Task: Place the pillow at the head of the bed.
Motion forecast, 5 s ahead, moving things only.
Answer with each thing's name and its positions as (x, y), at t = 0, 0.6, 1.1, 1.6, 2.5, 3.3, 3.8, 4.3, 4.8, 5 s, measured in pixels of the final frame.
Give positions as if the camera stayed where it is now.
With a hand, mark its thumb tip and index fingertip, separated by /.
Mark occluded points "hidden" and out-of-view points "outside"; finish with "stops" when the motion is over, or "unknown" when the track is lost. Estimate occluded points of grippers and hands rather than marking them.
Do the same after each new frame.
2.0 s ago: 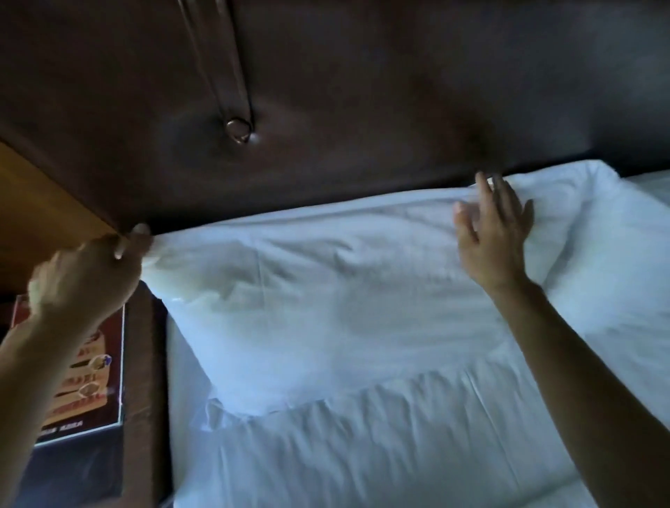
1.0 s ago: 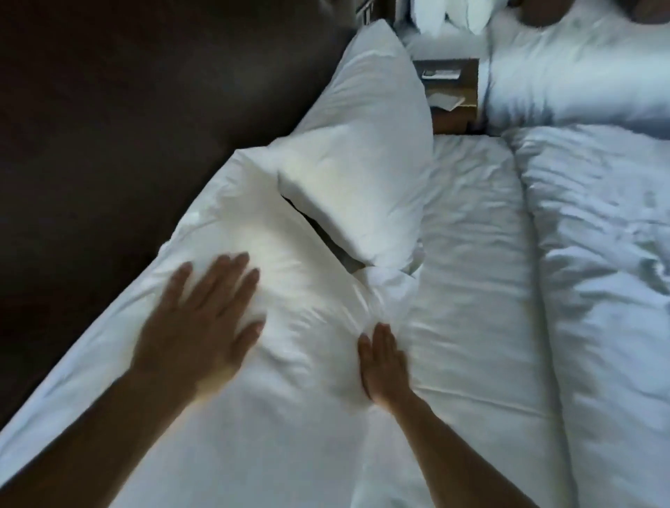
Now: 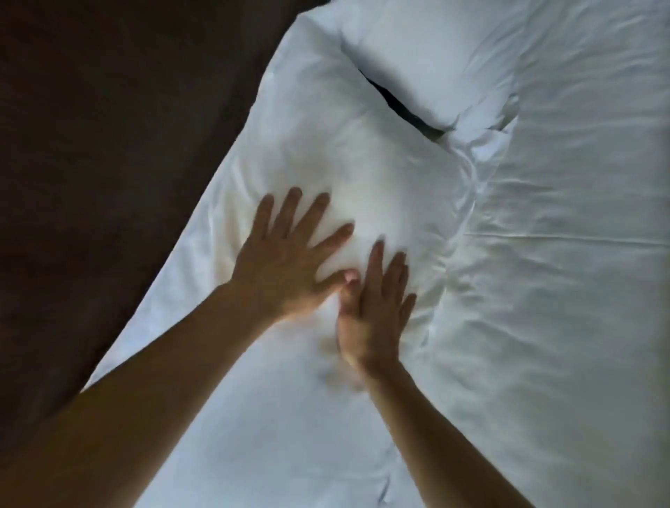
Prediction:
left hand: (347, 268)/(347, 221) outside/(97, 451) outside unknown
right hand: (357, 270)/(384, 244) outside/(330, 504) outside unknown

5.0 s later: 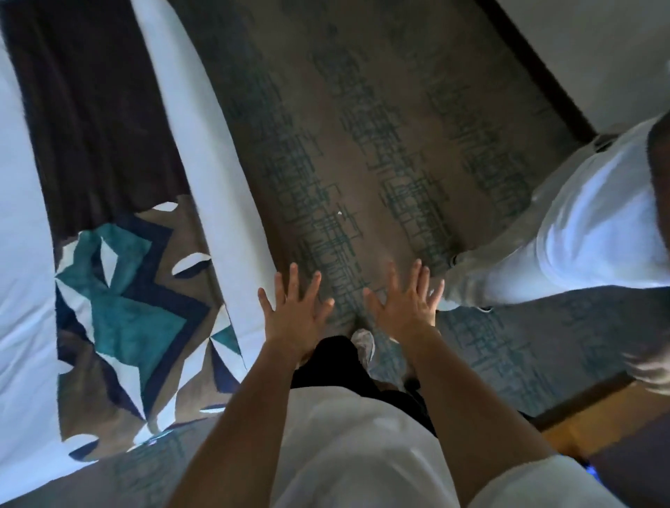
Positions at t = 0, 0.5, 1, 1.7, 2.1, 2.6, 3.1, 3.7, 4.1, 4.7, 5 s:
left hand: (328, 297)/(315, 269) (319, 204)/(298, 191) (309, 93)/(291, 79) outside outside outside outside outside outside outside outside
right hand: (369, 286)/(394, 260) (358, 190)/(375, 166) (347, 78)/(365, 59) outside outside outside outside outside outside outside outside

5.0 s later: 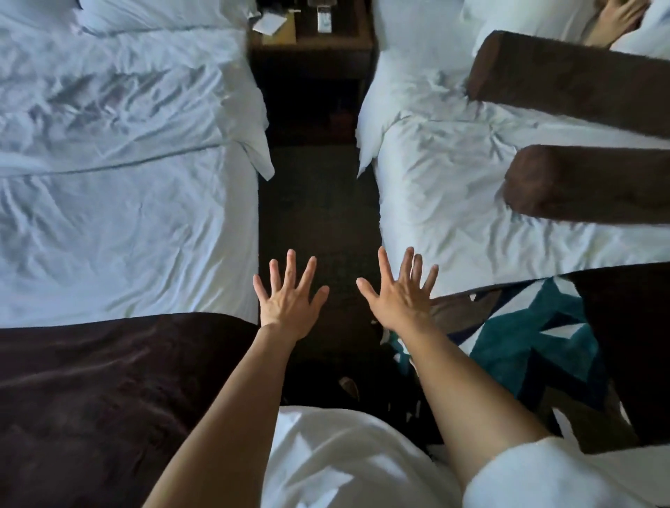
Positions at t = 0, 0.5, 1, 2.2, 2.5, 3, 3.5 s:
white pillow: (162, 13) (162, 13) (162, 13) (162, 13) (162, 13) outside hidden
left hand: (325, 285)/(309, 257) (295, 173)/(279, 153) (271, 75)/(254, 61) outside outside outside unknown
right hand: (361, 276)/(385, 246) (330, 151)/(349, 130) (302, 61)/(318, 41) outside outside outside unknown

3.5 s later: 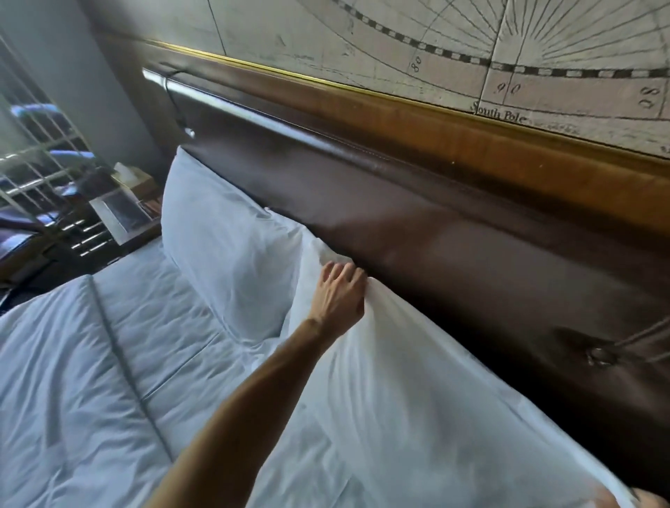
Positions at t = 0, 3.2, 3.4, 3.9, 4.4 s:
white pillow: hidden (435, 405) (422, 399) (385, 383) (385, 383)

